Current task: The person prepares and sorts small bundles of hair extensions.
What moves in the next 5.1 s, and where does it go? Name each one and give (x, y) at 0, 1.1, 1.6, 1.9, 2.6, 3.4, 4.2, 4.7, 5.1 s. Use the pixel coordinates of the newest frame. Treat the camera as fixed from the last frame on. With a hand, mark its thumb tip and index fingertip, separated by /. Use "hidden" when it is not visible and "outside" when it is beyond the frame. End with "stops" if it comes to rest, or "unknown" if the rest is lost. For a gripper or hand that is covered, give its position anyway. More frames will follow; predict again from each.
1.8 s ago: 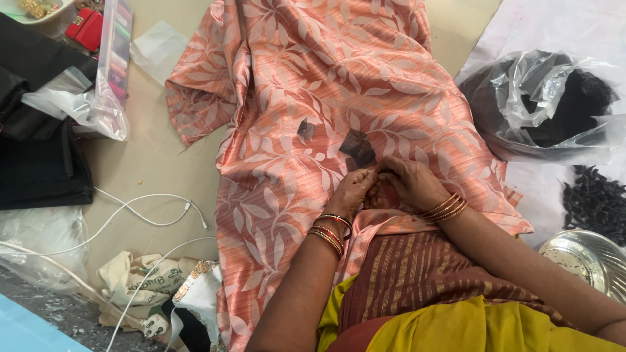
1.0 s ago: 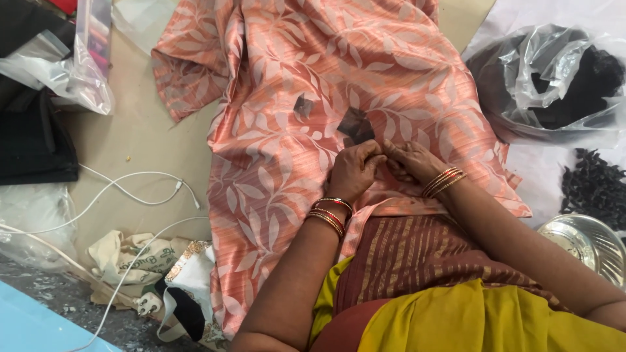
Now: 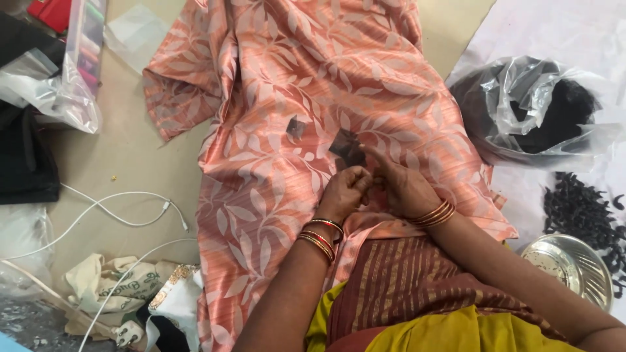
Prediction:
left hand: (370, 177)/(372, 185) (370, 179)/(377, 187) (372, 177)/(374, 179) (379, 184)/(383, 180) (385, 185)/(382, 180) (370, 172)/(372, 179) (375, 180)/(372, 186) (375, 185)/(376, 182) (371, 174)/(373, 181)

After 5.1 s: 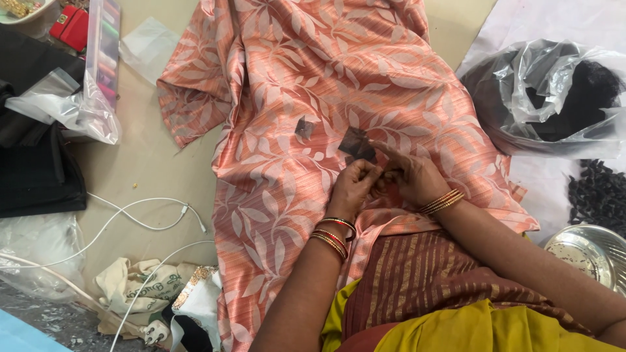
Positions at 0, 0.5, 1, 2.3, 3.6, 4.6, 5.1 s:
left hand: (379, 168)/(382, 175) (384, 181)/(380, 176) (378, 188)/(381, 183) (373, 171)/(377, 184) (369, 179)/(376, 170) (368, 179)/(377, 169) (373, 184)/(378, 175)
right hand: (395, 174)/(373, 139) (383, 196)/(368, 146) (379, 201)/(368, 145) (380, 189)/(368, 157) (380, 180)/(383, 177) (382, 181)/(378, 175) (380, 180)/(377, 179)

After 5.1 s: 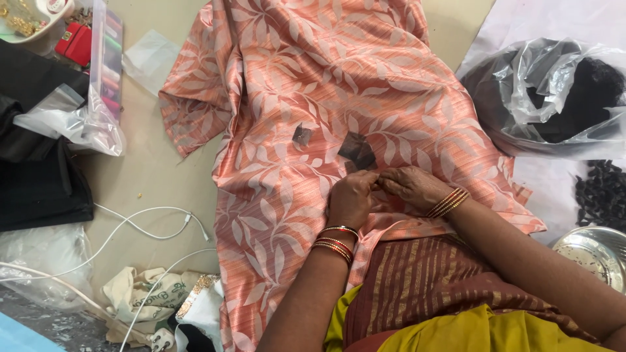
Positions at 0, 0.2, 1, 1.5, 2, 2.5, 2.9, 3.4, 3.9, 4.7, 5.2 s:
small twisted black fabric piece: (378, 179) (378, 177) (378, 175) (516, 213) outside outside hidden hidden hidden hidden hidden
sheer black fabric square: (353, 148) (353, 148) (353, 148) (353, 148) (353, 148) (353, 148) (353, 148) (353, 148) (353, 148) (334, 142) (335, 138)
sheer black fabric square: (361, 154) (361, 154) (361, 154) (361, 154) (361, 154) (361, 154) (361, 154) (361, 154) (361, 154) (339, 136) (335, 133)
left hand: (375, 186)/(380, 178) (379, 193)/(378, 181) (368, 188)/(375, 180) (370, 183)/(370, 170) (369, 188)/(372, 176) (372, 190)/(375, 179) (369, 191)/(369, 183) (368, 195)/(367, 190) (376, 204)/(375, 196) (378, 200)/(377, 195) (357, 151)/(348, 140)
right hand: (383, 182)/(381, 181) (383, 180)/(382, 183) (382, 178)/(375, 173) (504, 152)/(495, 157) outside outside outside (423, 153)/(418, 145) (356, 154)/(346, 127) (355, 129)/(355, 121) (353, 147)/(349, 144)

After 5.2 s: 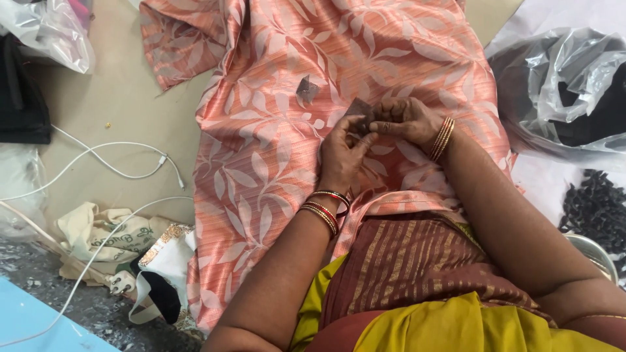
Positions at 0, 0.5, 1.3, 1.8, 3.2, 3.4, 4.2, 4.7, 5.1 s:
sheer black fabric square: (359, 115) (363, 116) (362, 115) (339, 122) (345, 132) (350, 139) (366, 149) (364, 153) (369, 153)
sheer black fabric square: (362, 110) (365, 111) (364, 112) (358, 112) (347, 105) stops
left hand: (380, 134)/(371, 120) (370, 132)/(362, 119) (365, 126)/(354, 128) (348, 122)/(339, 116) (341, 127)/(337, 127) (351, 130)/(344, 125) (377, 146)/(372, 134) (373, 160)/(373, 146) (371, 157)/(377, 145)
right hand: (375, 128)/(371, 125) (377, 124)/(375, 121) (379, 122)/(378, 120) (376, 127)/(377, 122) (463, 178)/(454, 170) (559, 222)/(559, 217) (527, 259)/(547, 241) (538, 249)/(561, 244) (545, 185)/(557, 176)

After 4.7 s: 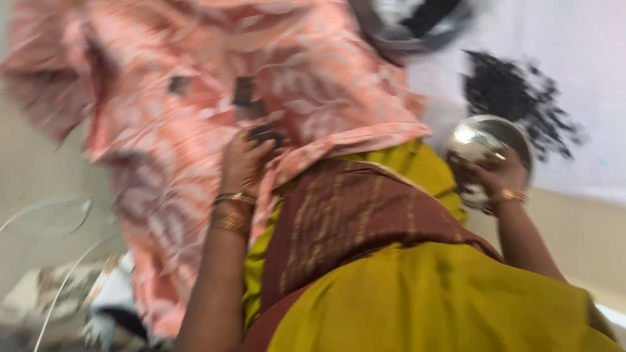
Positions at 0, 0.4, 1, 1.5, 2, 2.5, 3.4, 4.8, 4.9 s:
left hand: (271, 141)/(268, 126) (266, 140)/(269, 125) (269, 137)/(270, 127) (269, 133)/(273, 127) (270, 135)/(275, 127) (269, 138)/(275, 125) (265, 135)/(271, 121) (276, 146)/(284, 125) (276, 148)/(285, 125)
right hand: (469, 165)/(489, 153) (432, 108)/(443, 96) (268, 132)/(259, 118) (263, 134)/(258, 129) (260, 134)/(257, 130) (269, 124)/(263, 114) (280, 115)/(271, 107) (273, 137)/(275, 113) (271, 139)/(275, 114)

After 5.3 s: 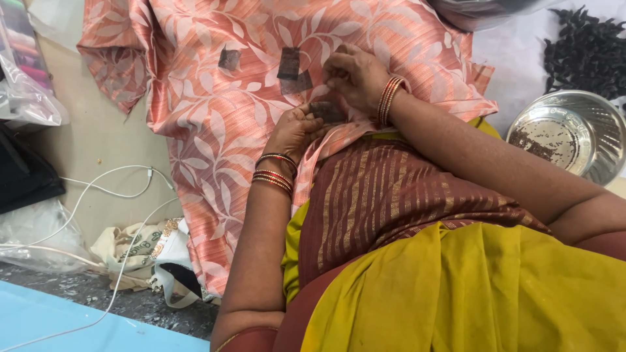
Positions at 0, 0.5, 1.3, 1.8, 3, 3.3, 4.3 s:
right hand: (330, 82)/(329, 79) (343, 108)/(334, 110) (499, 84)/(503, 84) (532, 156)/(537, 149) (318, 107)/(316, 102) (322, 111)/(320, 107) (335, 107)/(327, 109)

